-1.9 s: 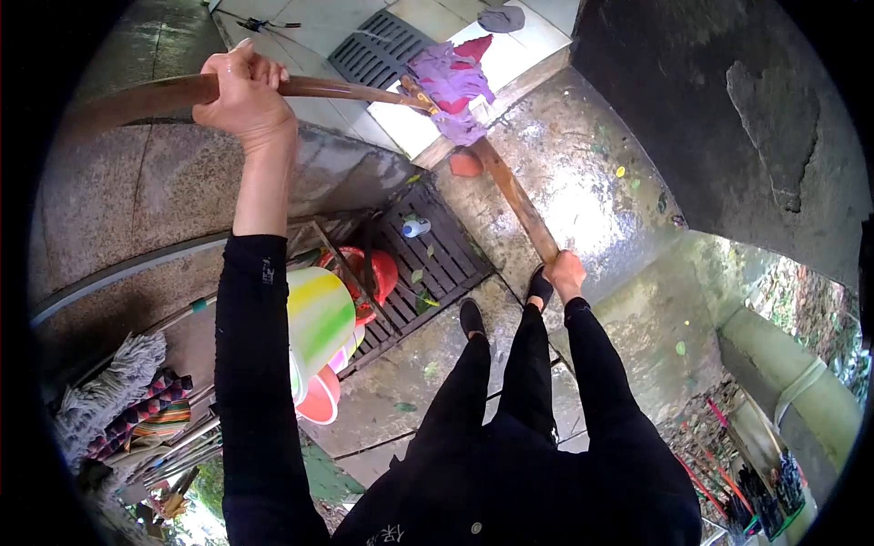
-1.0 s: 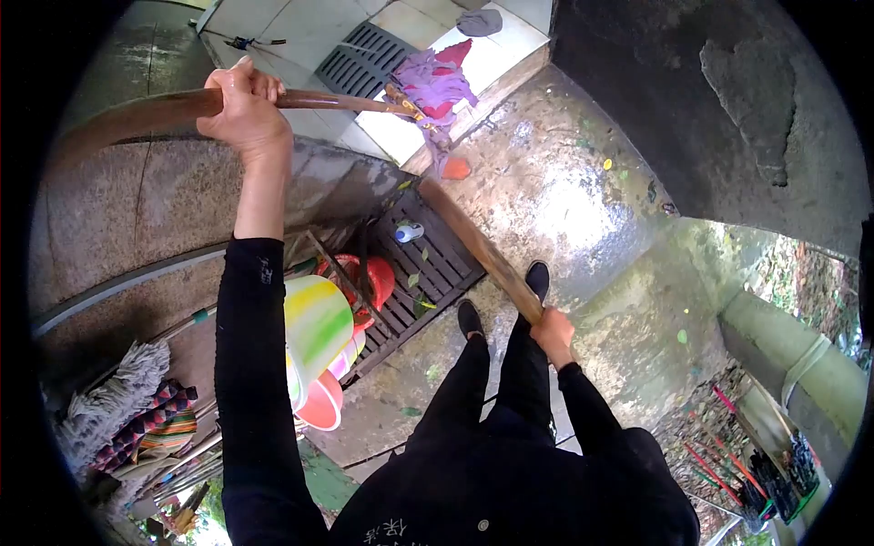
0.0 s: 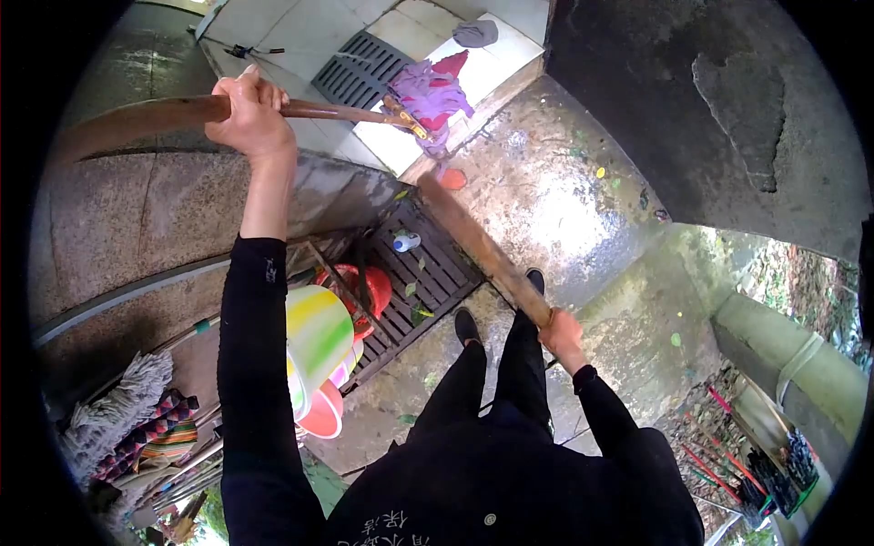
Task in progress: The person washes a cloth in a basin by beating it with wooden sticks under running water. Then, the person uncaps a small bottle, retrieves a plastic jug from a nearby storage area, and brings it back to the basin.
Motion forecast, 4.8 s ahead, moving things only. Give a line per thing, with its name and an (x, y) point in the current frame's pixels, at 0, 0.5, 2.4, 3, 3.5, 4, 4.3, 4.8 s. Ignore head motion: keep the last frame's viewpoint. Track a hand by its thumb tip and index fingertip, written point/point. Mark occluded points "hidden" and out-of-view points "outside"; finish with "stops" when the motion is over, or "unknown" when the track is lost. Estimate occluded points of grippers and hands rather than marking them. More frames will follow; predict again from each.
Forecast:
purple rag mop with wooden handle: (325, 111) (327, 116) hidden (322, 131) (333, 143) (298, 138) (290, 143) (276, 134)
flat wooden stick: (485, 251) (513, 189) hidden (553, 226) (497, 264) (482, 239) (490, 205) (500, 192)
right hand: (549, 326)/(553, 318) (580, 250)/(580, 240) unknown

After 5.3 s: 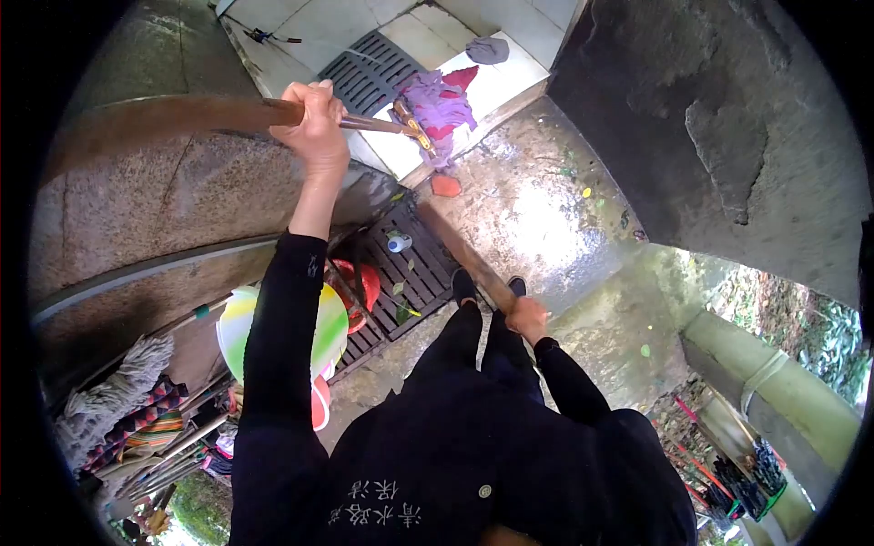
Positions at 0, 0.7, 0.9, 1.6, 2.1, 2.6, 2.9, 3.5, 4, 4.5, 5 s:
purple rag mop with wooden handle: (352, 121) (331, 119) (335, 111) (389, 46) (560, 13) (569, 105) (556, 181) (442, 85) (407, 74) (387, 63) (415, 85)
flat wooden stick: (468, 259) (482, 213) (479, 221) (606, 189) (631, 159) stops
left hand: (325, 82)/(316, 108) (309, 82)/(301, 108) (304, 73)/(298, 97) (358, 4)/(348, 25) (605, 50)/(597, 42) (604, 163)/(594, 139) (592, 209)/(595, 221) (487, 117)/(483, 121) (443, 107)/(442, 117) (419, 80)/(419, 86) (473, 124)/(472, 133)
right hand: (515, 320)/(521, 312) (531, 282)/(536, 283) (526, 288)/(532, 278) (628, 170)/(630, 173) unknown

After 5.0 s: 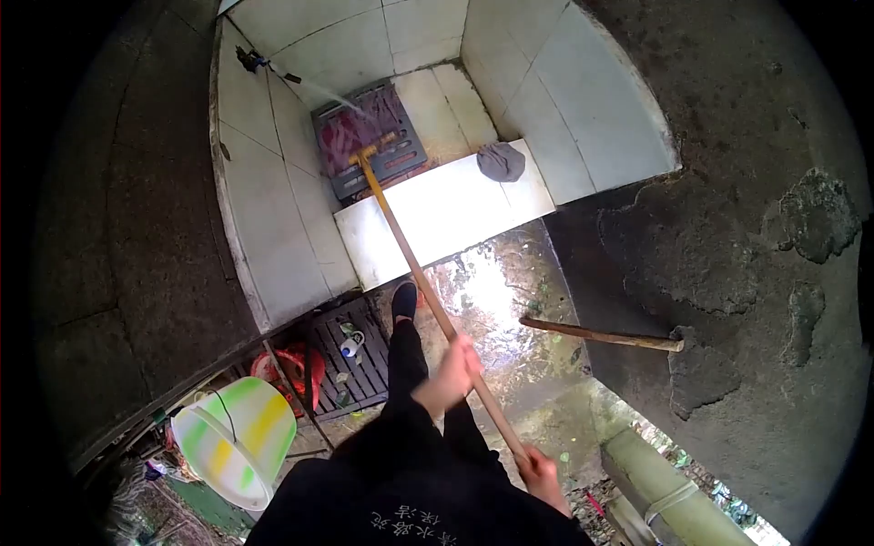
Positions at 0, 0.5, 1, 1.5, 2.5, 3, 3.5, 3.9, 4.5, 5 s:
purple rag mop with wooden handle: (412, 262) (384, 194) (417, 269) (370, 172) (368, 188) (411, 254) (387, 211) (392, 229) (413, 225) (407, 208)
left hand: (464, 333)/(460, 346) (399, 200)/(403, 206) (486, 355)/(475, 370) (381, 159)/(378, 163) (376, 173)/(372, 184) (462, 320)/(451, 330) (405, 212)/(402, 222) (450, 306)/(441, 315) (444, 263)/(439, 276) (439, 237)/(439, 246)
right hand: (515, 454)/(515, 453) (431, 296)/(434, 297) (536, 478)/(535, 472) (409, 249)/(412, 251) (401, 279)/(408, 276) (507, 450)/(507, 451) (445, 368)/(456, 356) (505, 458)/(514, 456) (495, 392)/(485, 399) (468, 356)/(464, 363)

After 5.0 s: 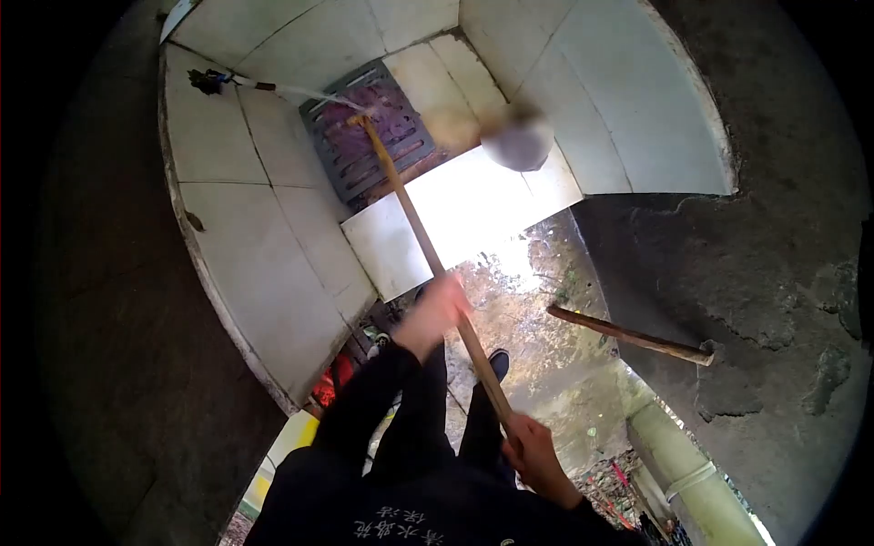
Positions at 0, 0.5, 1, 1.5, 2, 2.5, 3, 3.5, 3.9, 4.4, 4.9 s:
purple rag mop with wooden handle: (421, 233) (442, 273) (382, 197) (472, 327) (493, 357) (443, 215) stops
small white plastic bottle: (377, 352) (377, 352) (377, 352) (377, 352) (377, 352) (377, 352) (381, 352) (407, 401) (428, 484) (426, 531) (407, 480)
blue bottle cap: (373, 362) (373, 362) (373, 362) (373, 362) (373, 362) (373, 362) (376, 361) (393, 417) (413, 523) outside (369, 542)
left hand: (463, 283)/(464, 293) (508, 365)/(504, 378) (397, 203)/(398, 208) (501, 345)/(502, 357) (402, 439)/(405, 433) (377, 388)/(374, 388) (379, 363)/(371, 364) (397, 417)/(386, 421) (422, 525)/(403, 526) outside outside/(369, 544)
right hand: (502, 427)/(499, 432) (559, 485)/(551, 485) (438, 336)/(436, 352) (554, 474)/(545, 476) (562, 463)/(557, 464) (558, 460)/(570, 451) (483, 453)/(484, 448) (435, 439)/(442, 417) (434, 489)/(435, 487) outside (408, 497)/(415, 492)

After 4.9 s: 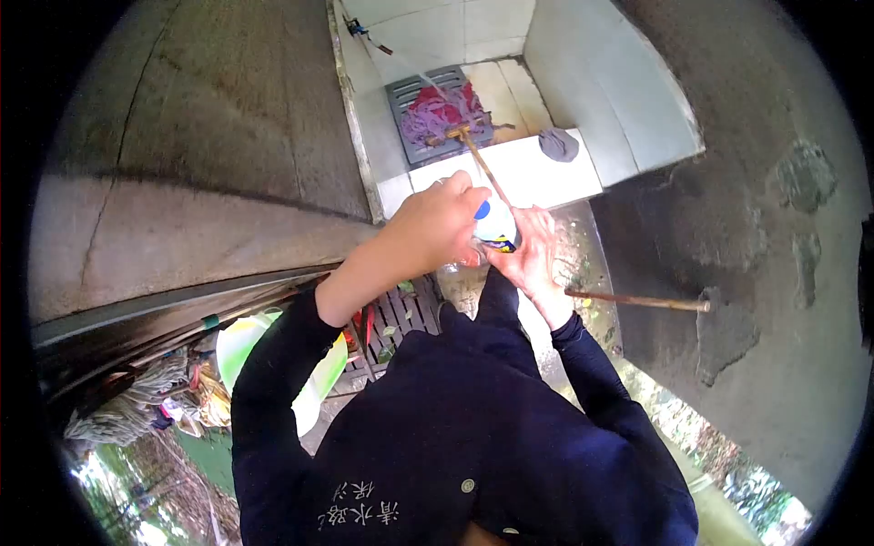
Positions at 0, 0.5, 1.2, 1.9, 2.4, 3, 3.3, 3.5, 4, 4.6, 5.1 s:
small white plastic bottle: (496, 225) (496, 150) (492, 118) (488, 93) (479, 84) (474, 77) (461, 74) (481, 79) (458, 82) (488, 80) (454, 173)
blue bottle cap: (481, 209) (473, 152) (472, 118) (274, 22) (268, 108) (273, 79) (272, 75) (272, 72) (269, 78) (272, 63) (405, 195)
left hand: (473, 225)/(486, 197) (475, 144)/(459, 161) (482, 116)/(463, 121) outside/(242, 59) (319, 98)/(231, 135) (312, 76)/(232, 104) (319, 69)/(238, 102) (321, 68)/(242, 98) (302, 70)/(232, 104) (313, 62)/(240, 83) (415, 197)/(399, 214)
right hand: (490, 248)/(509, 213) (513, 163)/(513, 129) (501, 132)/(495, 105) (499, 103)/(496, 85) (488, 95)/(491, 82) (474, 78)/(482, 73) (462, 78)/(470, 72) (478, 79)/(486, 73) (464, 83)/(469, 80) (486, 84)/(496, 76) (460, 186)/(453, 156)

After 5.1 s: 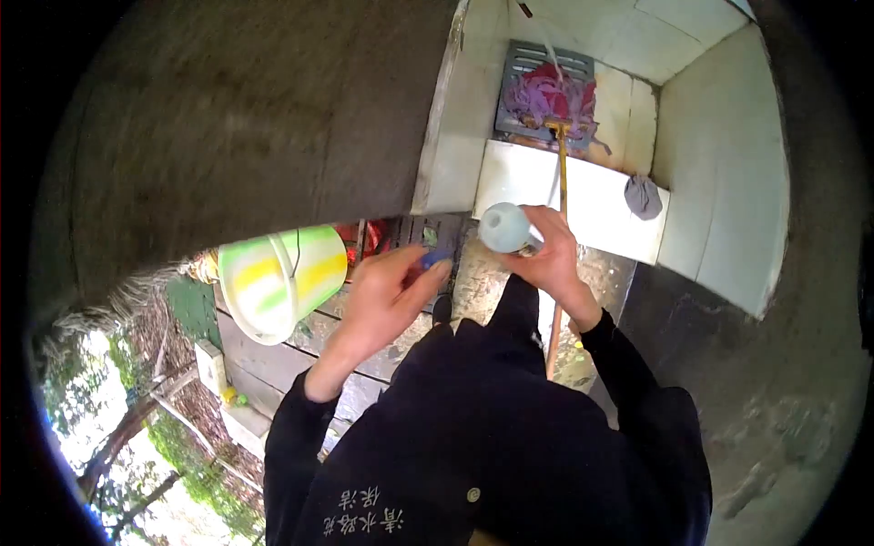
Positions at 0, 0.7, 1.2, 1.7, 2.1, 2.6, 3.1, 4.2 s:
small white plastic bottle: (509, 229) (397, 375) (427, 391) (424, 368) (407, 336) (421, 263) (417, 247) (308, 325)
blue bottle cap: (434, 258) (359, 405) (413, 423) (407, 387) (398, 337) (415, 270) (411, 252) hidden
left hand: (443, 270)/(419, 276) (365, 416)/(347, 406) (408, 433)/(411, 416) (412, 395)/(395, 388) (405, 342)/(397, 335) (418, 275)/(412, 269) (417, 254)/(406, 250) (289, 414)/(289, 420)
right hand: (508, 247)/(518, 216) (398, 413)/(398, 408) (429, 425)/(432, 407) (428, 391)/(435, 382) (410, 344)/(416, 329) (425, 329)/(438, 320) (427, 354)/(440, 347) (340, 397)/(350, 387)

